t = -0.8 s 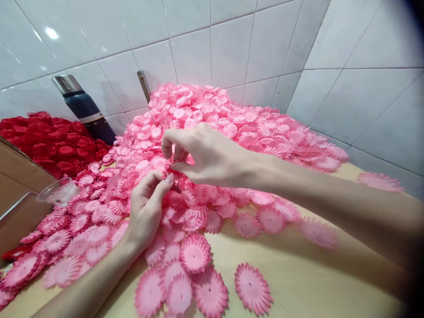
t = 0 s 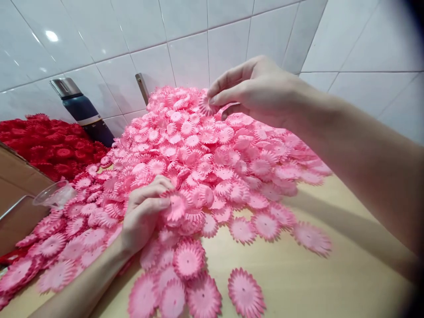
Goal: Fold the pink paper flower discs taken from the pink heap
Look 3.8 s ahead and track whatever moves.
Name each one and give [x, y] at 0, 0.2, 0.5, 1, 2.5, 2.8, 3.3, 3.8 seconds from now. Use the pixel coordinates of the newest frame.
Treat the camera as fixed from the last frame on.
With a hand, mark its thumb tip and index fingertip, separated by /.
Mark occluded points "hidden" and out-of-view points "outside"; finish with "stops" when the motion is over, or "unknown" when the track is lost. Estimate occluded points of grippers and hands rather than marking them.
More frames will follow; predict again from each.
pink paper flower disc: [207, 104] [208, 119] [197, 131] [193, 152] [171, 179] [175, 183] [174, 172] [171, 174]
pink paper flower disc: [175, 208] [184, 250] [188, 266] [170, 294] stops
left hand: [169, 199]/[175, 208] [185, 236]/[193, 249] [193, 236]/[197, 242] [185, 196]/[187, 198] [180, 184]/[180, 194] [177, 183]/[178, 197] [174, 180]/[178, 190] [169, 177]/[176, 181]
right hand: [210, 107]/[214, 102] [207, 123]/[209, 118] [197, 137]/[197, 127] [192, 161]/[194, 149] [175, 185]/[180, 187] [175, 196]/[173, 185] [176, 179]/[170, 173] [174, 178]/[174, 168]

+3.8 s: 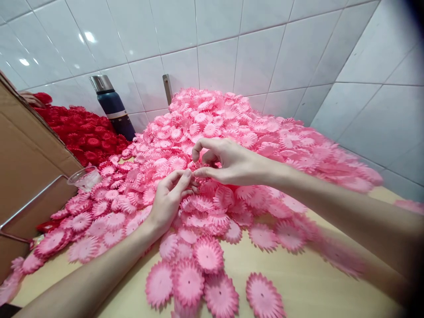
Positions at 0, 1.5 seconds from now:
left hand: [192, 173]/[197, 177] [202, 182]/[199, 185]
right hand: [197, 174]/[198, 165] [192, 186]/[193, 173]

